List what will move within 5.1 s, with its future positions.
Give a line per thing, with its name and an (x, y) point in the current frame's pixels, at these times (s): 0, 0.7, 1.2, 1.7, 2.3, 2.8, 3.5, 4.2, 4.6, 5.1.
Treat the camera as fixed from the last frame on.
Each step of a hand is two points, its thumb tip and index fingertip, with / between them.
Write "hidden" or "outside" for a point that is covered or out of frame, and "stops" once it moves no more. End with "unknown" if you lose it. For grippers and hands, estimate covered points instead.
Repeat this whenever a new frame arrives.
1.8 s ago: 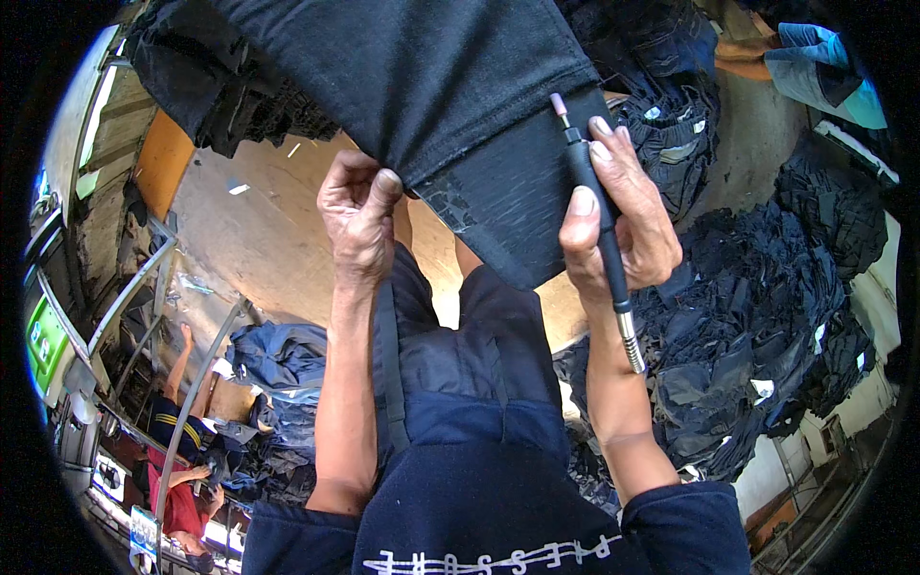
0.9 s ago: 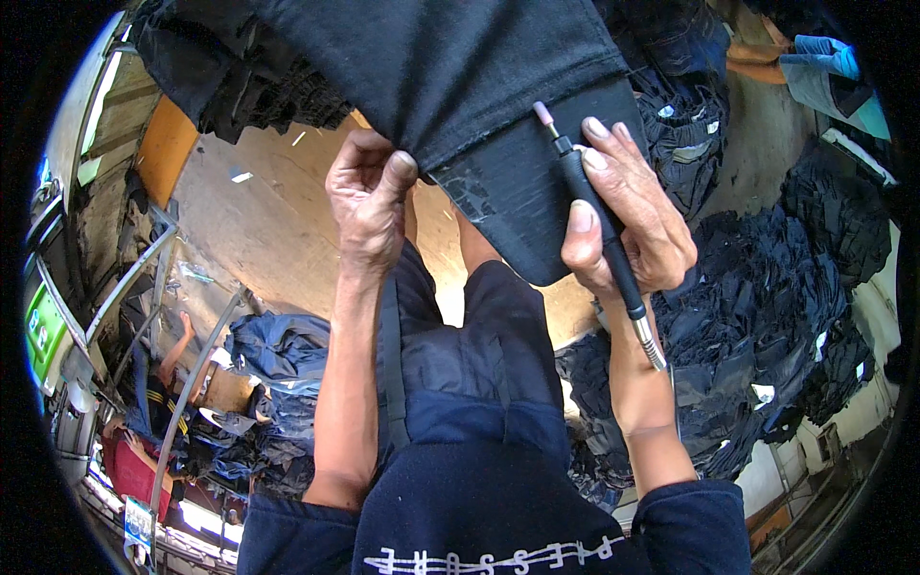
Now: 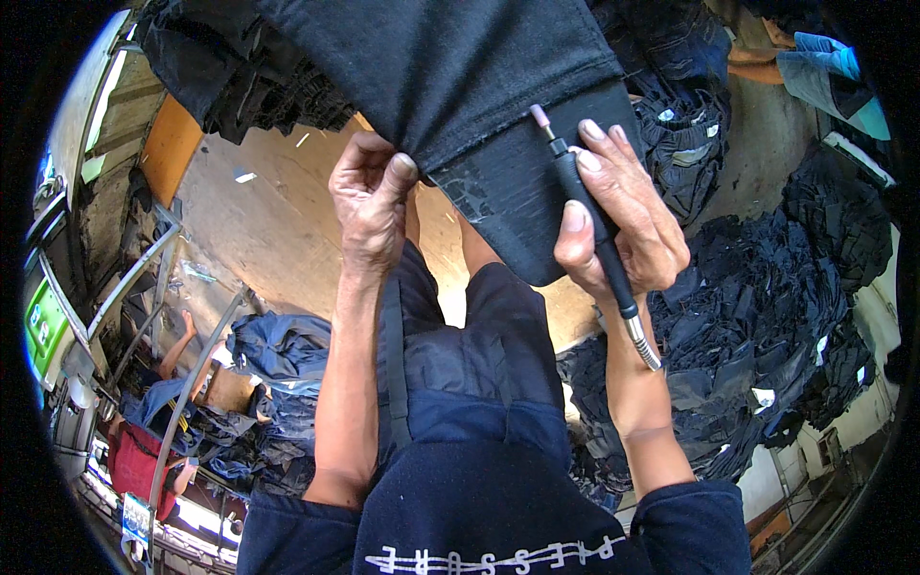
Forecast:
black rotary grinder handpiece: (594, 230) (632, 212) (658, 114) (674, 223) (673, 281) (689, 353) (618, 364) (587, 384) (520, 380) (694, 273)
black denim trousers: (431, 50) (424, 28) outside outside (461, 31) (560, 170) (435, 285) hidden (167, 18) (167, 18)
left hand: (406, 152)/(394, 150) (407, 162)/(404, 136) (415, 110)/(380, 92) unknown
right hand: (578, 194)/(585, 150) (622, 166)/(639, 126) (589, 60)/(619, 43) (657, 181)/(664, 175) (659, 243)/(688, 245) (692, 317)/(712, 319) (625, 320)/(641, 319) (586, 316)/(616, 314) (520, 338)/(540, 327) (699, 221)/(712, 240)

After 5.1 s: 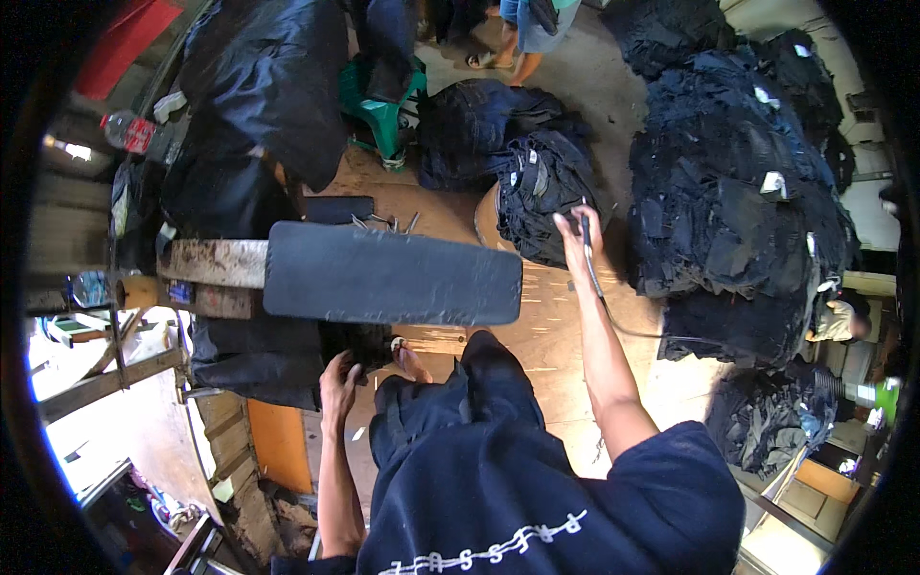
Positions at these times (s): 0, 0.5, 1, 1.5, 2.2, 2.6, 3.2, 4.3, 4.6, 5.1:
black rotary grinder handpiece: (586, 234) (562, 197) (567, 177) (609, 240) (536, 358) (382, 332) (449, 255) (384, 273) (368, 283) (363, 284)
black trousers with white logo: (546, 187) (553, 187) (551, 191) (571, 181) (542, 278) (439, 279) (368, 283) (371, 284) (360, 291) (353, 296)
left hand: (358, 365)/(351, 352) (388, 315)/(386, 307) (435, 246)/(435, 239) (518, 212)/(492, 168) (492, 241)/(526, 246) (348, 223)/(359, 195) (306, 281)/(288, 262) (344, 272)/(315, 249) (342, 279)/(312, 250) (339, 281)/(310, 249)
right hand: (558, 218)/(576, 212) (552, 195)/(563, 180) (554, 169)/(569, 158) (575, 234)/(598, 215) (525, 345)/(543, 326) (364, 332)/(375, 312) (410, 252)/(423, 226) (370, 271)/(362, 253) (359, 279)/(346, 265) (355, 280)/(343, 267)

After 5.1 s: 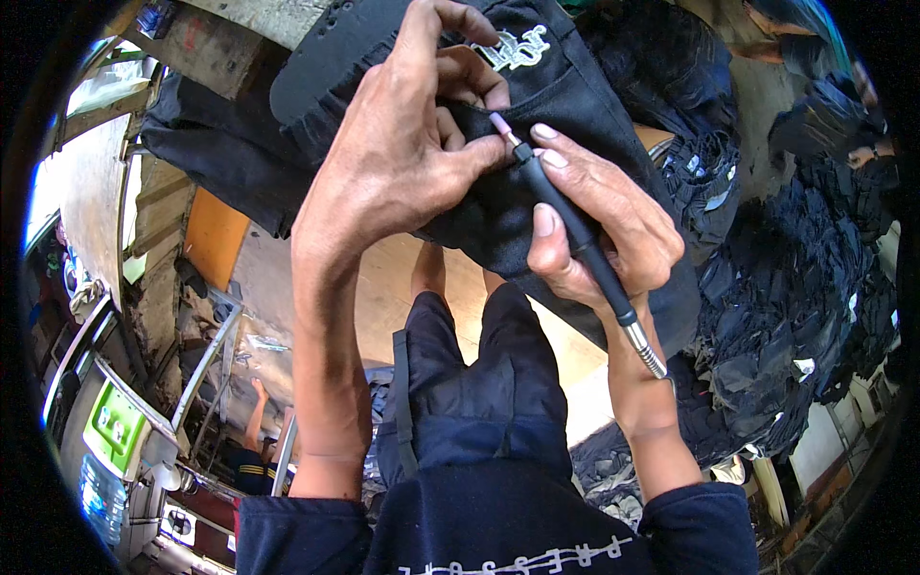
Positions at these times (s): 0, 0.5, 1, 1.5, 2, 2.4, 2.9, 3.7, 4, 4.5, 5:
black rotary grinder handpiece: (575, 230) (584, 231) (593, 229) (600, 227) (610, 221) (615, 216) (623, 213) (635, 204) (634, 201) (692, 313) (663, 208)
black trousers with white logo: (510, 208) (512, 207) (520, 206) (526, 205) (534, 203) (536, 205) (547, 201) (553, 199) (550, 201) (573, 200) (552, 193)
left hand: (491, 145)/(484, 36) (510, 149)/(470, 47) (525, 143)/(487, 20) (506, 148)/(466, 37) (505, 145)/(461, 31) (504, 144)/(458, 34) (510, 148)/(467, 36) (501, 154)/(479, 43) (508, 157)/(484, 43) (477, 164)/(351, 52) (450, 100)/(445, 61)
right hand: (553, 195)/(557, 150) (560, 196)/(563, 150) (570, 195)/(578, 149) (575, 195)/(588, 149) (584, 190)/(599, 143) (582, 184)/(603, 139) (589, 180)/(610, 138) (611, 165)/(618, 129) (609, 165)/(619, 129) (706, 245)/(703, 230) (622, 155)/(662, 147)

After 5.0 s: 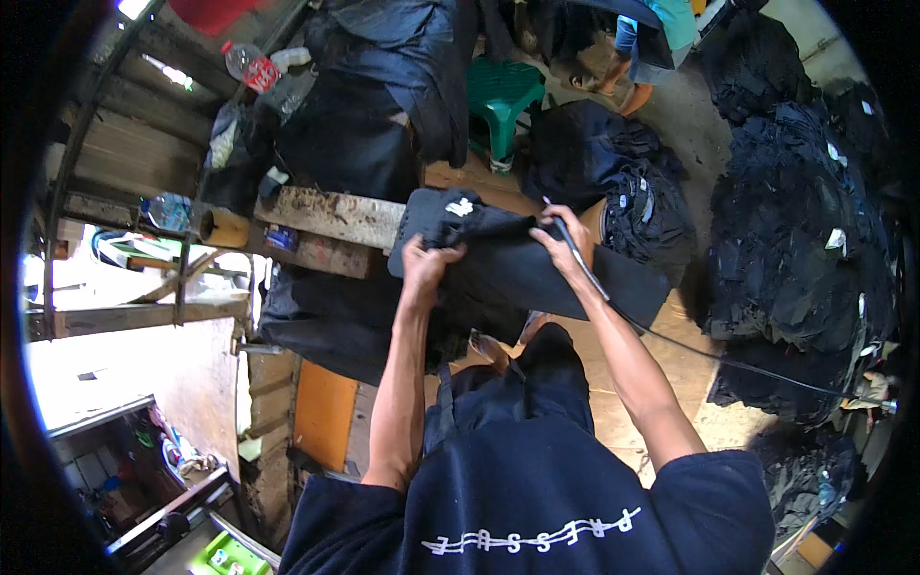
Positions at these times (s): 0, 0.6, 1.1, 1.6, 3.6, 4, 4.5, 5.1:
black rotary grinder handpiece: (566, 237) (542, 256) (508, 241) (512, 241) (561, 236) (620, 251) (629, 283) (630, 315)
black trousers with white logo: (510, 262) (485, 262) (479, 271) (477, 267) (469, 253) (507, 260) (532, 275) (551, 282)
left hand: (455, 246)/(447, 234) (469, 222)/(413, 195) (450, 206)/(387, 187) (446, 207)/(388, 186) (429, 178)/(396, 187) (481, 245)/(434, 244) (587, 303)/(543, 314) (585, 315)/(567, 309)
right hand: (532, 230)/(546, 214) (516, 245)/(513, 234) (486, 239)/(478, 224) (489, 238)/(479, 224) (528, 232)/(538, 219) (584, 247)/(589, 234) (613, 278)/(610, 258) (616, 314)/(607, 305)

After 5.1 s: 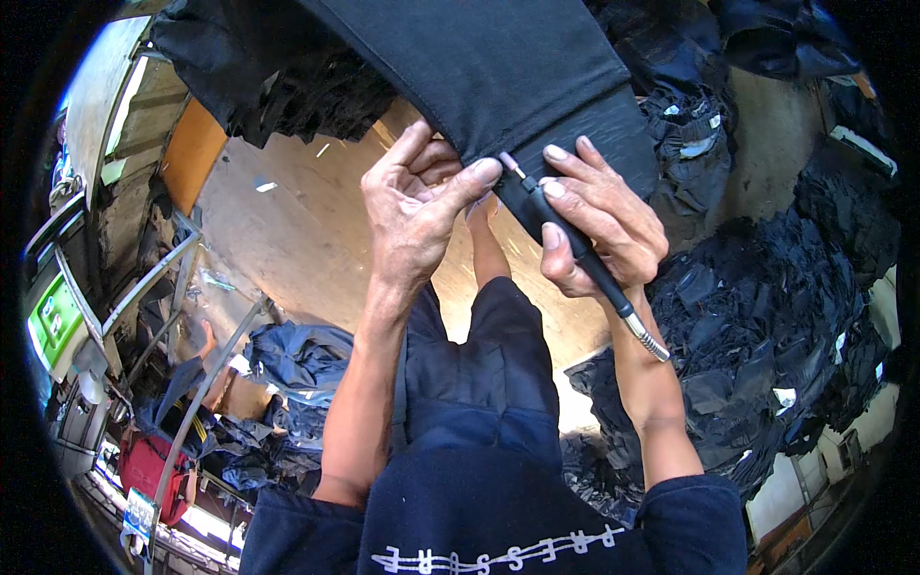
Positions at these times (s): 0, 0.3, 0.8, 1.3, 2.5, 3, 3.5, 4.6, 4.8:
black rotary grinder handpiece: (578, 244) (575, 242) (578, 239) (583, 236) (604, 217) (612, 211) (626, 203) (651, 188) (647, 187)
black trousers with white logo: (474, 57) (487, 70) (492, 73) (491, 73) (486, 74) (481, 76) (474, 74) (451, 31) (453, 35)
right hand: (552, 216)/(549, 183) (551, 215)/(545, 182) (560, 212)/(558, 177) (569, 212)/(567, 174) (592, 196)/(593, 155) (599, 190)/(600, 151) (613, 182)/(614, 144) (634, 162)/(644, 123) (632, 163)/(642, 125)

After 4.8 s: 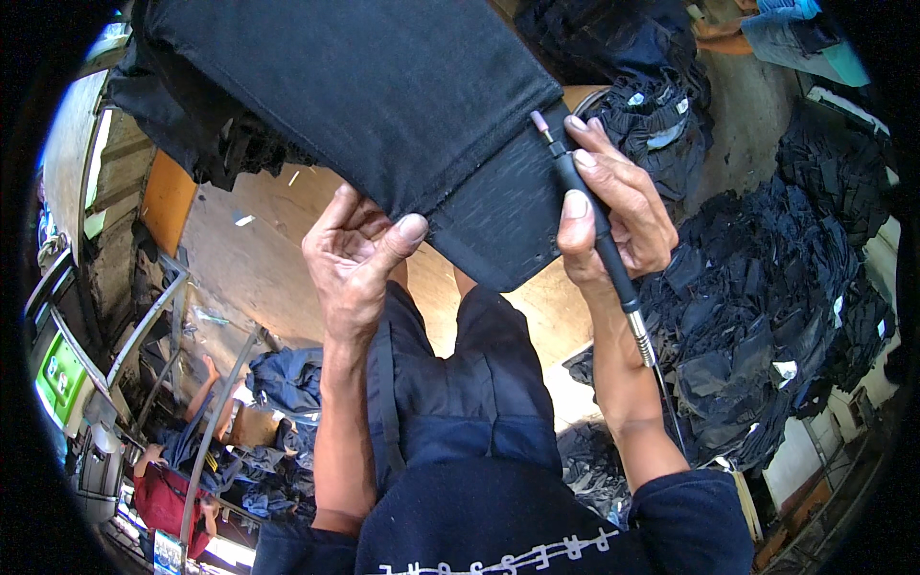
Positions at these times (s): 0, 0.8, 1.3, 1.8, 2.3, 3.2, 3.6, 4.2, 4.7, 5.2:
black rotary grinder handpiece: (591, 220) (566, 252) (567, 249) (563, 249) (548, 258) (537, 268) (587, 242) (641, 165) (657, 229) (636, 260)
black trousers with white logo: (367, 79) (378, 95) (383, 101) (383, 103) (388, 105) (394, 108) (388, 106) (300, 22) (360, 33) (365, 29)
left hand: (421, 216)/(392, 173) (422, 215)/(391, 162) (424, 216)/(398, 173) (424, 217)/(397, 170) (425, 218)/(396, 168) (424, 216)/(395, 163) (432, 219)/(393, 157) (387, 175)/(369, 192) (215, 83)/(190, 71) outside
right hand: (573, 193)/(579, 150) (553, 223)/(550, 186) (549, 220)/(546, 182) (546, 219)/(543, 181) (533, 232)/(530, 194) (517, 242)/(509, 209) (576, 224)/(586, 158) (563, 131)/(588, 117) (603, 183)/(633, 171) (609, 213)/(630, 210)

